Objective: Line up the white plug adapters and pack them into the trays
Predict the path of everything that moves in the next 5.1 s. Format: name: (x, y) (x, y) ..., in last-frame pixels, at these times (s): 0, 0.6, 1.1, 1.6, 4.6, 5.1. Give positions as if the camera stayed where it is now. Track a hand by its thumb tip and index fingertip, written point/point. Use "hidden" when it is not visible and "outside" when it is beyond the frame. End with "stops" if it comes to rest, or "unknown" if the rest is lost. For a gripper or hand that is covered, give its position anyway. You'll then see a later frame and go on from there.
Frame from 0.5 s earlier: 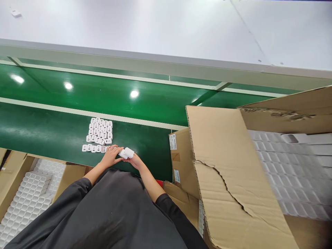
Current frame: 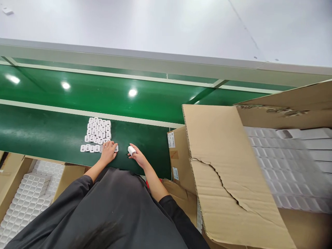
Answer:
white plug adapter: (132, 150) (124, 146) (120, 148) stops
left hand: (116, 151)/(118, 145) (111, 151)/(110, 143) (109, 158)/(108, 149) (111, 167)/(110, 159) (138, 147)/(141, 145) (110, 139)/(113, 134)
right hand: (131, 154)/(130, 144) (124, 150)/(123, 145) (125, 155)/(125, 146) (132, 162)/(131, 153) unknown

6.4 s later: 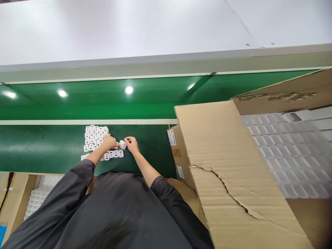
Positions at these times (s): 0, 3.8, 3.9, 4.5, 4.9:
white plug adapter: hidden hidden (153, 185) (126, 182) (122, 180)
white plug adapter: hidden hidden (143, 165) (119, 156) hidden
left hand: (120, 143)/(116, 142) (141, 156)/(143, 149) (140, 161)/(142, 151) (123, 156)/(123, 154) (124, 158)/(131, 162)

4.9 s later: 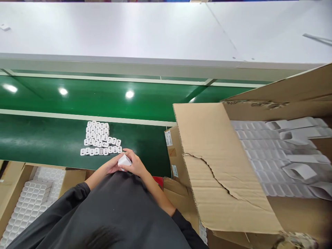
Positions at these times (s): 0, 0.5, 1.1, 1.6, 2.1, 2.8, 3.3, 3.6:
white plug adapter: (119, 142) (119, 142) (119, 142) (119, 142) (119, 142) (119, 142) (121, 134) (120, 134)
white plug adapter: (114, 141) (114, 141) (114, 141) (114, 141) (114, 141) (114, 141) (117, 133) (115, 133)
white plug adapter: (124, 162) (127, 160) (132, 143) (125, 134) (125, 134) (121, 125) stops
white plug adapter: hidden hidden hidden (119, 132) (120, 131) (116, 124) stops
left hand: (124, 152)/(130, 157) (127, 152)/(130, 158) (133, 136)/(127, 139) (123, 132)/(117, 132) (117, 136)/(122, 130) (113, 135)/(117, 127) (114, 135)/(118, 132) (115, 147)/(116, 140)
right hand: (120, 166)/(122, 149) (128, 159)/(126, 154) (127, 145)/(132, 137) (121, 138)/(124, 133) (125, 139)/(123, 133) (122, 138)/(124, 131) (119, 136)/(120, 130) (119, 148)/(119, 138)

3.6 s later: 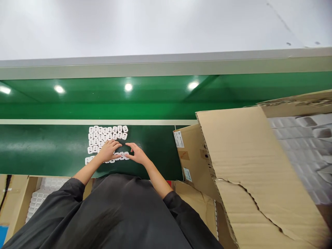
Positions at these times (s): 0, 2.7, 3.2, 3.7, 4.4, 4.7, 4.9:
white plug adapter: hidden outside outside (241, 201) (140, 162) (132, 157) (131, 161)
white plug adapter: hidden hidden outside (219, 179) (124, 156) stops
right hand: (125, 155)/(125, 144) outside outside unknown

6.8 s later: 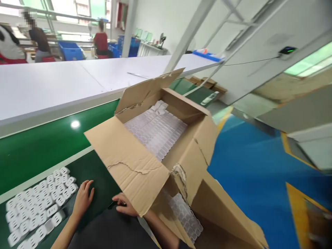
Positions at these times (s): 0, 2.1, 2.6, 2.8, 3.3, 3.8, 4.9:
bunch of white plug adapters: hidden (174, 229) (97, 202) (88, 208) (82, 208) (85, 205) (80, 197)
right hand: (116, 210)/(108, 203) outside (100, 200)/(103, 196) (90, 203)/(93, 201) (81, 207)/(80, 203) (88, 210)/(83, 204) (87, 206)/(85, 186)

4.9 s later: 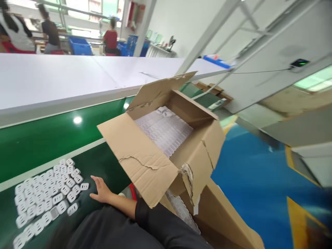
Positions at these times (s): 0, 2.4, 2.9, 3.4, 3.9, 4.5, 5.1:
white plug adapter: hidden (163, 106) (150, 141) (127, 199) (85, 204) (91, 201) (86, 195)
white plug adapter: hidden (161, 109) (146, 143) (122, 201) (84, 212) (90, 210) (85, 205)
right hand: (90, 198)/(89, 178) (161, 106)/(163, 105) unknown

